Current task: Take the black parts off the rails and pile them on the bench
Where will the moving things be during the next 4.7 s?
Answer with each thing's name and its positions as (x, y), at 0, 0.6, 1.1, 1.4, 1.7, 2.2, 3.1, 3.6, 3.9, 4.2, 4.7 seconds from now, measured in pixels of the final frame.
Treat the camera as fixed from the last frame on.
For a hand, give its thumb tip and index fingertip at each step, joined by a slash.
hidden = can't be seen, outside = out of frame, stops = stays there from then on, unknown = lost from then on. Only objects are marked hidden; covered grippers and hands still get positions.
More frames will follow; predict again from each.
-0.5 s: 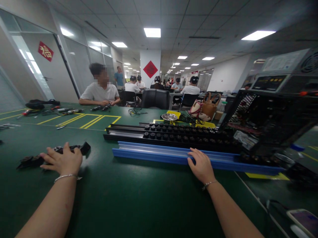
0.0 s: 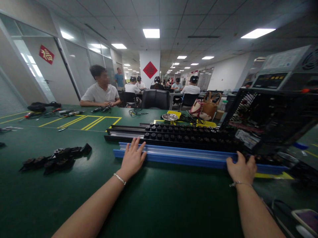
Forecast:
small black plastic part: (239, 158) (235, 158) (233, 156) (228, 155) (223, 156) (217, 155) (213, 156) (208, 155) (207, 154) (204, 154) (200, 153)
left hand: (145, 153)/(145, 143) (164, 156)/(163, 147) stops
right hand: (230, 158)/(239, 153) (231, 158)/(232, 155) (230, 158)/(227, 157) (225, 157)/(223, 157) (221, 157)/(219, 158) (215, 156)/(213, 158) (209, 156)/(208, 158) (206, 156)/(204, 158) (205, 157)/(203, 158) (202, 157)/(200, 158) (200, 158)/(197, 158)

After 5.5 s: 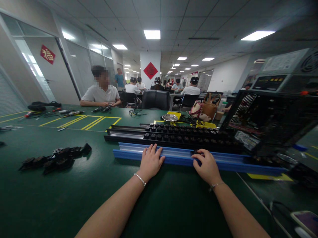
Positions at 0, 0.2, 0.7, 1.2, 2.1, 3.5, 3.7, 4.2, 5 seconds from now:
small black plastic part: (195, 153) (194, 153) (187, 153) (186, 153) (180, 152) (170, 151) (167, 151) (165, 150) (160, 149)
left hand: (164, 156)/(162, 148) (164, 156)/(162, 148) (164, 157)/(162, 148) (164, 157)/(162, 147) (164, 162)/(165, 149) (171, 166)/(173, 149) (172, 166)/(174, 150) (170, 164)/(171, 150) (171, 162)/(166, 148)
right hand: (195, 160)/(192, 158) (195, 160)/(192, 158) (188, 162)/(185, 157) (187, 163)/(184, 157) (181, 165)/(177, 157) (176, 166)/(173, 158) (175, 168)/(171, 160) (182, 162)/(179, 151) (182, 163)/(180, 156)

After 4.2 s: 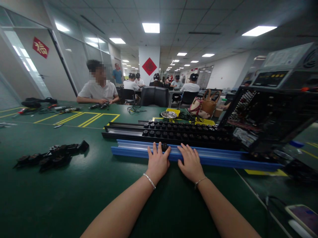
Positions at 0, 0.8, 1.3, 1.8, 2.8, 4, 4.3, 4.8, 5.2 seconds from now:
small black plastic part: (164, 147) (158, 146) (155, 145) (153, 145) (149, 144) (143, 144) (141, 143) (139, 143) (137, 143)
left hand: (168, 161)/(170, 147) (170, 159)/(164, 145) (166, 155)/(161, 144) (164, 153)/(158, 143) (158, 150)/(153, 143) (154, 148)/(148, 142) (151, 147)/(146, 142) (148, 145)/(144, 141) (143, 145)/(143, 144)

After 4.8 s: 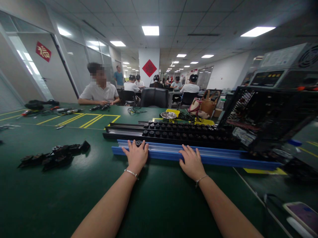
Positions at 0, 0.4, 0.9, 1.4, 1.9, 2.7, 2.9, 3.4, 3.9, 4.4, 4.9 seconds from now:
small black plastic part: (139, 143) (137, 143) (134, 143) (130, 142) (125, 141) (121, 141) (120, 141) (117, 141) (116, 141) (115, 141) hidden
left hand: (147, 145)/(144, 141) (143, 144)/(143, 143) (140, 143)/(140, 143) (135, 143)/(136, 142) (130, 141)/(132, 141) (125, 140)/(127, 142) (125, 140)/(126, 142) (122, 139)/(123, 141) stops

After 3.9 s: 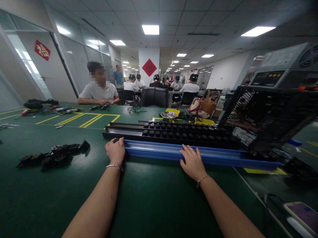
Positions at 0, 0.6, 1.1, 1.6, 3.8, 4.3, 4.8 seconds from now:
small black plastic part: (116, 141) (115, 140) hidden hidden (86, 145) stops
small black plastic part: (246, 155) (246, 155) (246, 155) (246, 155) (245, 154) (240, 154) (237, 154)
right hand: (182, 159)/(179, 152) (182, 159)/(179, 153) (182, 159)/(179, 153) (182, 157)/(180, 154) (236, 154)/(243, 153) (236, 154)/(245, 151) (232, 155)/(240, 150)

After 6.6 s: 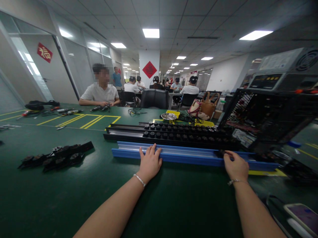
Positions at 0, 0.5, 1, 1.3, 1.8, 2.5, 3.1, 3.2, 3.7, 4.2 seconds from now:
small black plastic part: (222, 153) (217, 153) (211, 153) (209, 153) (200, 152) (195, 152) (191, 151) (191, 151) (189, 151) (187, 151)
right hand: (226, 154)/(224, 153) (224, 155)/(221, 153) (218, 154)/(214, 153) (216, 154)/(212, 153) (207, 154)/(204, 152) (202, 154)/(198, 151) (198, 155)/(194, 150) (198, 155)/(194, 150) (196, 156)/(192, 150) (194, 156)/(190, 150)

